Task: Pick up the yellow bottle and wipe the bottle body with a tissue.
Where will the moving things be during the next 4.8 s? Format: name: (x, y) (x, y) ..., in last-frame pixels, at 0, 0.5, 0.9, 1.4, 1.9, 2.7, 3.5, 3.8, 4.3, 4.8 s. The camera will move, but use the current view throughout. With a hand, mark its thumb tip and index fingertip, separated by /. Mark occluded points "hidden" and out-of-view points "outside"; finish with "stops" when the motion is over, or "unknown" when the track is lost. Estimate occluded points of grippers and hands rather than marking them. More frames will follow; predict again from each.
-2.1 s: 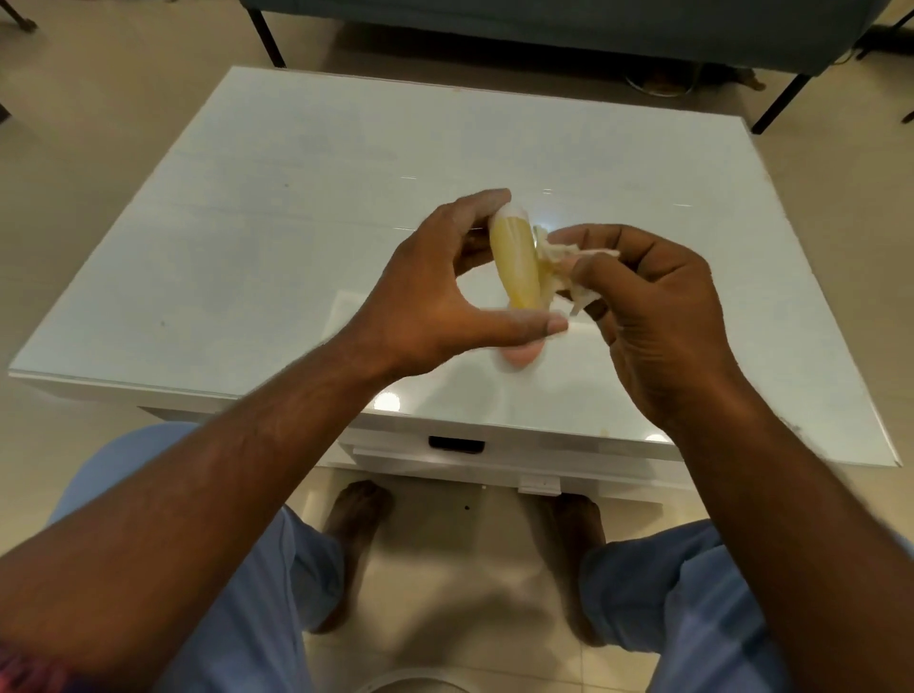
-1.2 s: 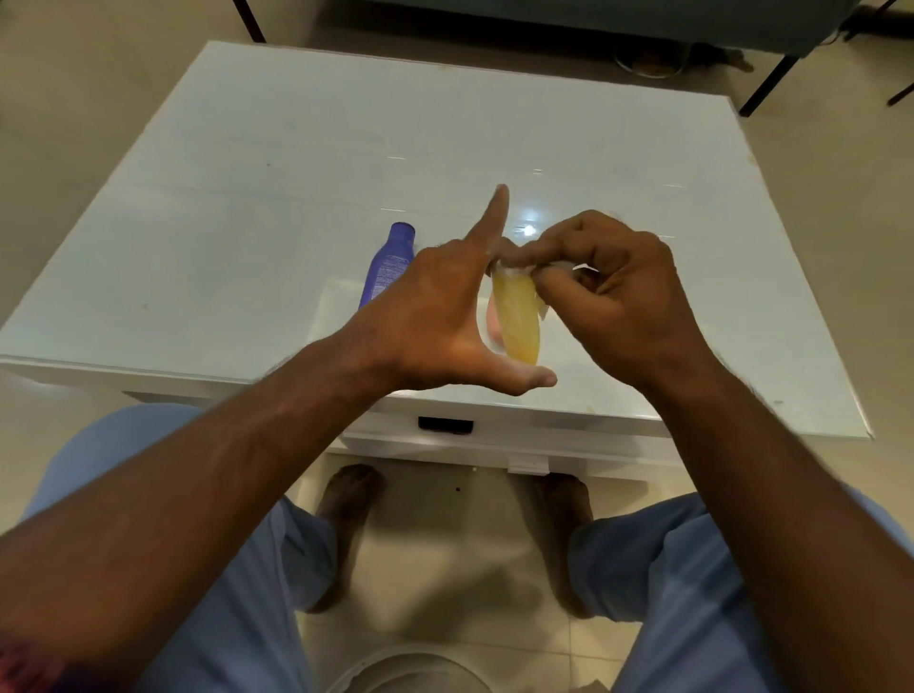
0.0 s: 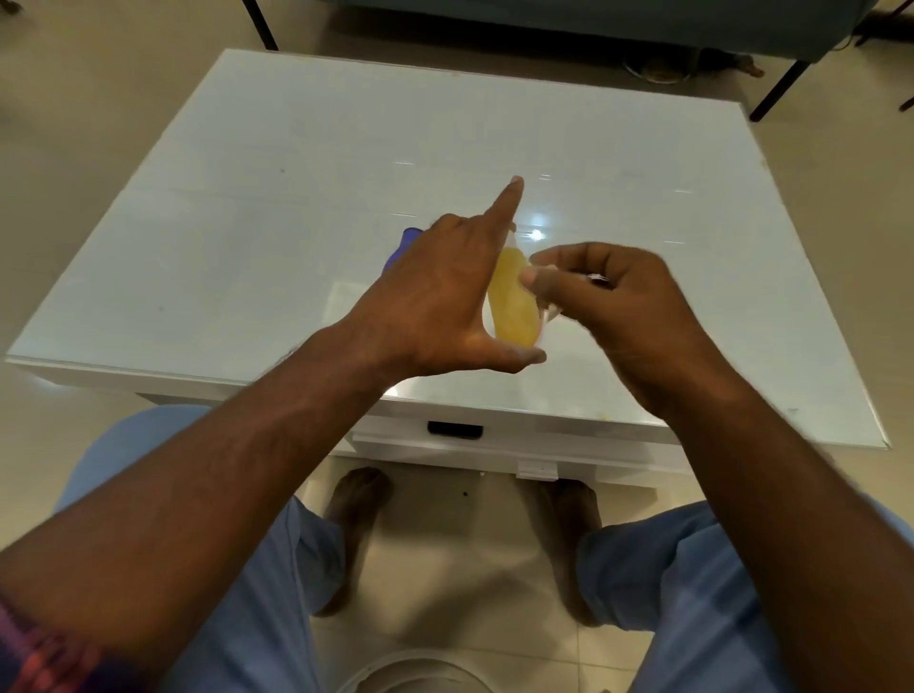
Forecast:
yellow bottle with white cap: (513, 293) (514, 265) (501, 273) (525, 315) (522, 326) (515, 260) (503, 252) (532, 275) (520, 252) (519, 221)
crumpled white tissue: (550, 297) (561, 264) (528, 315) (532, 257) (517, 294) (561, 268) (554, 265) (547, 238) (564, 257) (576, 247)
left hand: (544, 358)/(515, 181) (552, 333)/(500, 172) (541, 346)/(508, 208) (560, 379)/(541, 256) (560, 380)/(539, 278) (560, 303)/(518, 206) (552, 278)/(504, 203) (571, 320)/(529, 219) (570, 305)/(509, 187) (569, 273)/(495, 175)
right hand: (534, 278)/(533, 267) (552, 265)/(552, 244) (545, 312)/(520, 313) (562, 281)/(530, 270) (544, 309)/(512, 309) (593, 261)/(555, 231) (593, 260)/(554, 226) (593, 254)/(556, 223) (600, 251)/(561, 235) (601, 249)/(575, 239)

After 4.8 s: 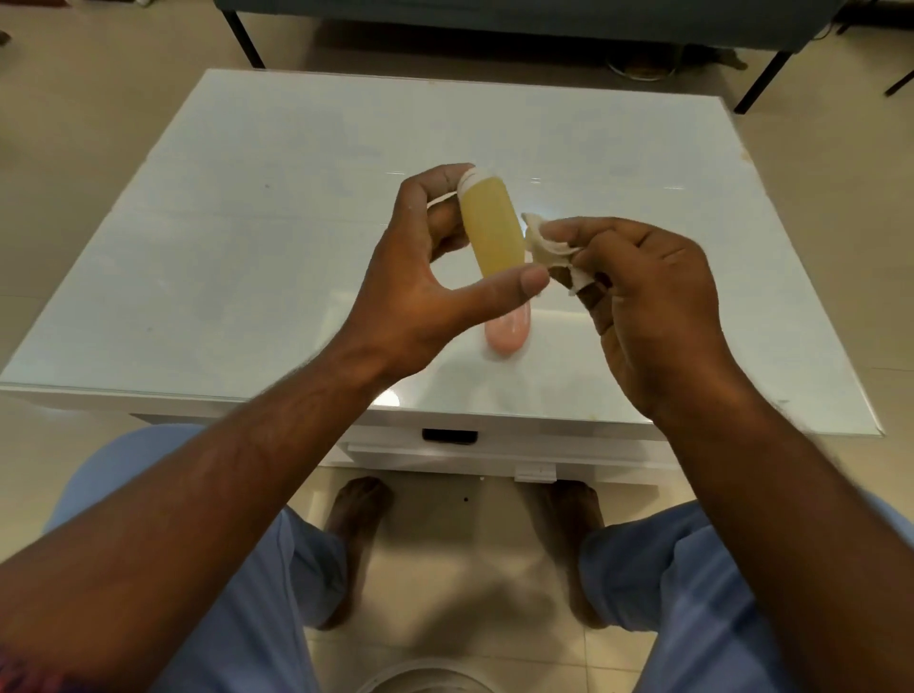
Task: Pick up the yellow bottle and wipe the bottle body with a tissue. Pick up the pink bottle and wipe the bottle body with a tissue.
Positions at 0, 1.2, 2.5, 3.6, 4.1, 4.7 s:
yellow bottle with white cap: (493, 227) (516, 271) (501, 226) (480, 219) (458, 320) (454, 310)
crumpled white tissue: (551, 250) (561, 275) (533, 230) (527, 272) (590, 248) (588, 247)
left hand: (541, 278)/(470, 183) (545, 347)/(490, 206) (534, 230)/(544, 225) (463, 203)/(561, 242) (457, 374)/(449, 259) (465, 348)/(434, 271)
right hand: (577, 251)/(549, 243) (557, 245)/(540, 237) (556, 237)/(543, 206) (525, 279)/(540, 278) (595, 246)/(602, 247) (595, 241)/(605, 242)

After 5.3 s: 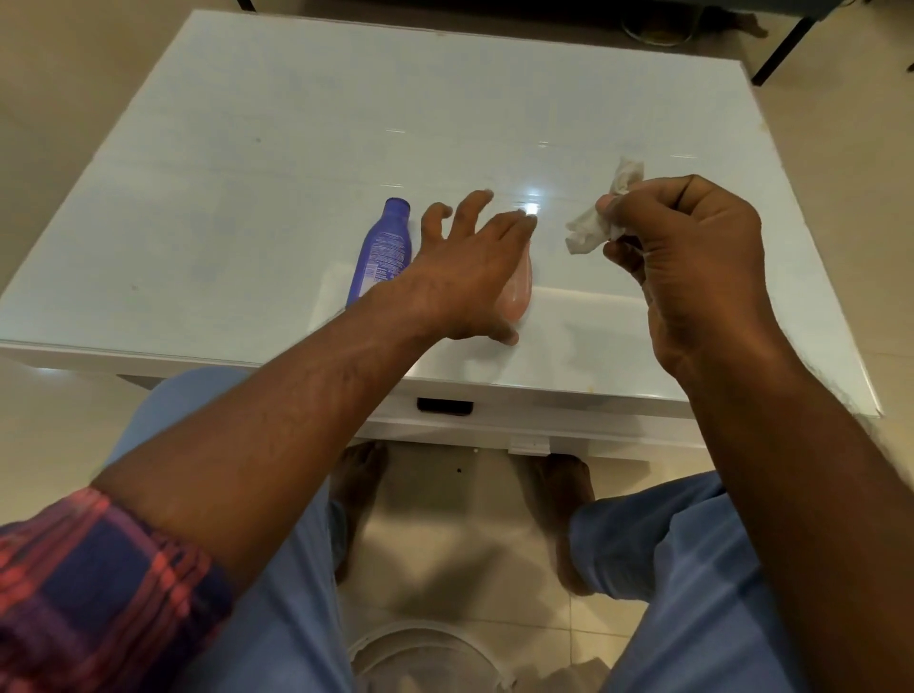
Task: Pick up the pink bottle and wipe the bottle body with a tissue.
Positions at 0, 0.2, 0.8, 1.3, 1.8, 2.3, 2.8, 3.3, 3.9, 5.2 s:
pink flip-top bottle: (517, 284) (522, 284) (518, 279) (416, 255) (485, 325) (475, 217) (508, 203) (514, 200) hidden outside
crumpled white tissue: (598, 214) (611, 218) (556, 270) (484, 260) (510, 259) (522, 209) (532, 199) (554, 196) (559, 221) (582, 202)
left hand: (519, 338)/(527, 216) (518, 332)/(529, 224) (537, 333)/(509, 181) (517, 332)/(492, 163) (540, 362)/(535, 190) (536, 263)/(469, 127) (551, 256)/(497, 149) (549, 240)/(510, 158) (561, 224)/(517, 166) unknown
right hand: (608, 205)/(617, 205) (621, 208)/(630, 208) (562, 270)/(550, 260) (511, 273)/(495, 264) (523, 266)/(498, 260) (571, 221)/(540, 195) (548, 211)/(535, 194) (563, 205)/(547, 210) (555, 214)/(559, 225) (570, 199)/(535, 180)

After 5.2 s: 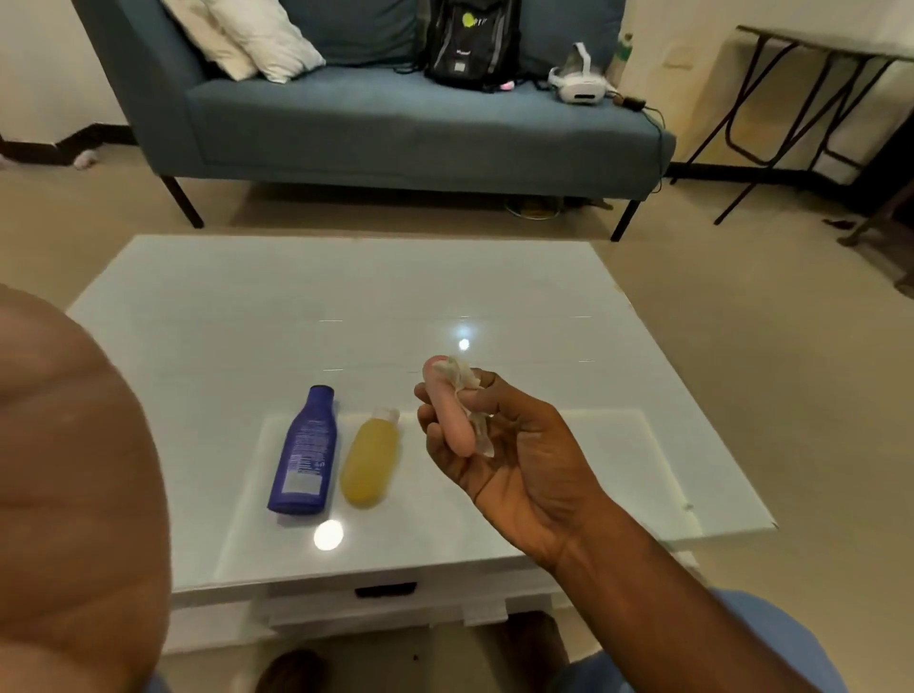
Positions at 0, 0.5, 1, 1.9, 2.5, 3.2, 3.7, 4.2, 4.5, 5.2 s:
pink flip-top bottle: (448, 407) (451, 406) (448, 412) (417, 440) (419, 456) (421, 457) (390, 426) (422, 467) (424, 501) (416, 458)
crumpled white tissue: (468, 396) (470, 394) (457, 396) (440, 394) (434, 404) (427, 422) (413, 453) (426, 427) (450, 453) (407, 454)
right hand: (455, 401)/(430, 377) (459, 399)/(434, 372) (440, 408)/(438, 399) (443, 401)/(436, 382) (441, 413)/(430, 422) (432, 410)/(431, 423) (422, 438)/(420, 444) (436, 420)/(436, 426) (414, 448)/(411, 445) (414, 430)/(423, 445)

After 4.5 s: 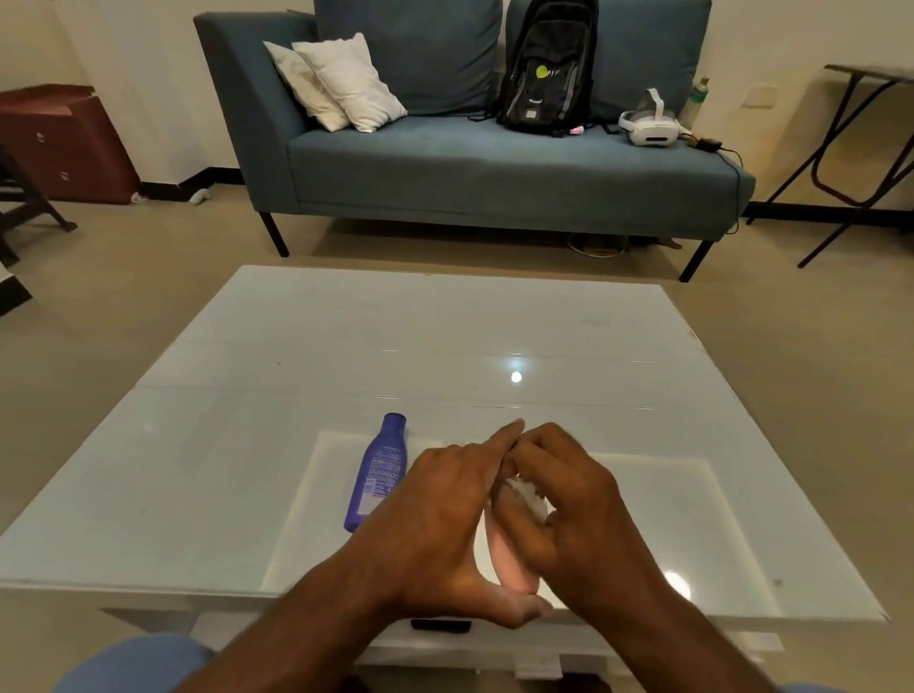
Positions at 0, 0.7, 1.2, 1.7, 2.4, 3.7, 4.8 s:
pink flip-top bottle: (504, 542) (496, 497) (498, 506) (485, 482) (510, 494) (513, 486) (500, 464)
crumpled white tissue: (528, 496) (490, 493) (522, 499) (500, 524) (533, 475) (535, 468) (519, 504)
left hand: (547, 607)/(526, 424) (529, 574)/(490, 396) (534, 585)/(495, 396) (532, 577)/(493, 398) (557, 525)/(523, 428) (541, 519)/(512, 438) (512, 472)/(514, 439)
right hand: (493, 487)/(490, 484) (499, 471)/(506, 486) (518, 470)/(518, 490) (502, 499)/(506, 518) (537, 440)/(526, 451) (534, 438)/(534, 453) (531, 458)/(539, 473)

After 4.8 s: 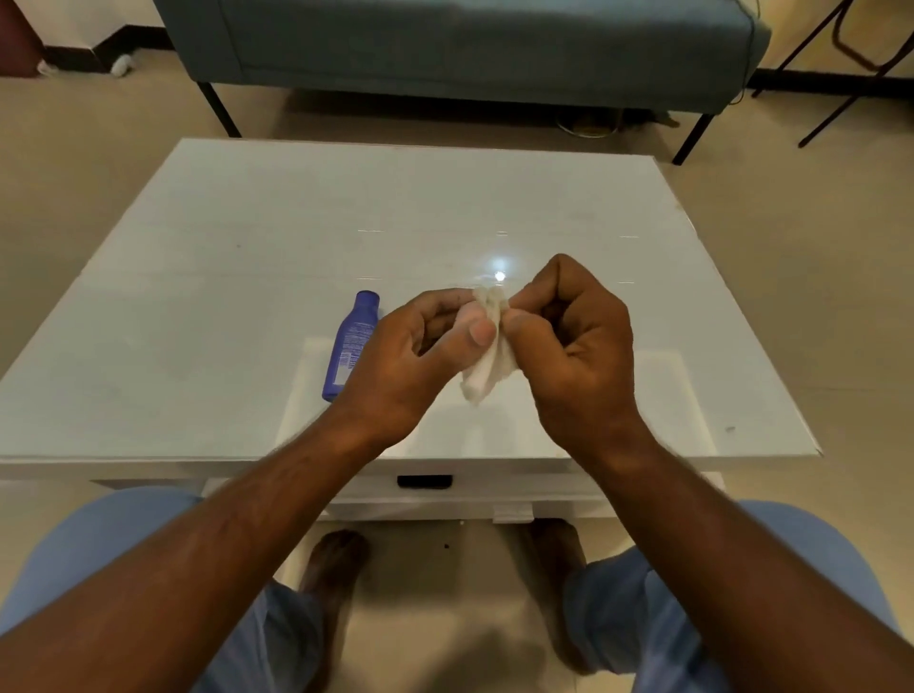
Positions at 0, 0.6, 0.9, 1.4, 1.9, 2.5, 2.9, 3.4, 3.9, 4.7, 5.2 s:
pink flip-top bottle: (471, 317) (486, 345) (475, 326) (475, 331) (505, 310) (499, 291) (499, 306) (484, 291) (461, 288) (458, 320) (435, 314)
crumpled white tissue: (490, 350) (540, 288) (540, 313) (520, 321) (554, 341) (573, 279) (565, 295) (559, 289) (534, 302) (505, 311) (511, 300)
left hand: (482, 318)/(487, 297) (524, 391)/(479, 291) (522, 383)/(468, 267) (482, 311)/(474, 277) (476, 312)/(467, 276) (445, 288)/(466, 309) (474, 317)/(452, 298) (464, 298)/(411, 307) (473, 301)/(458, 272) (461, 306)/(422, 259) (442, 286)/(446, 298)
right hand: (502, 304)/(510, 320) (563, 279)/(554, 285) (549, 302)/(529, 294) (525, 299)/(513, 289) (523, 288)/(515, 301) (528, 277)/(552, 256) (524, 290)/(533, 280) (515, 286)/(531, 279) (492, 302)/(509, 277) (503, 308)/(489, 290) (517, 293)/(503, 279)

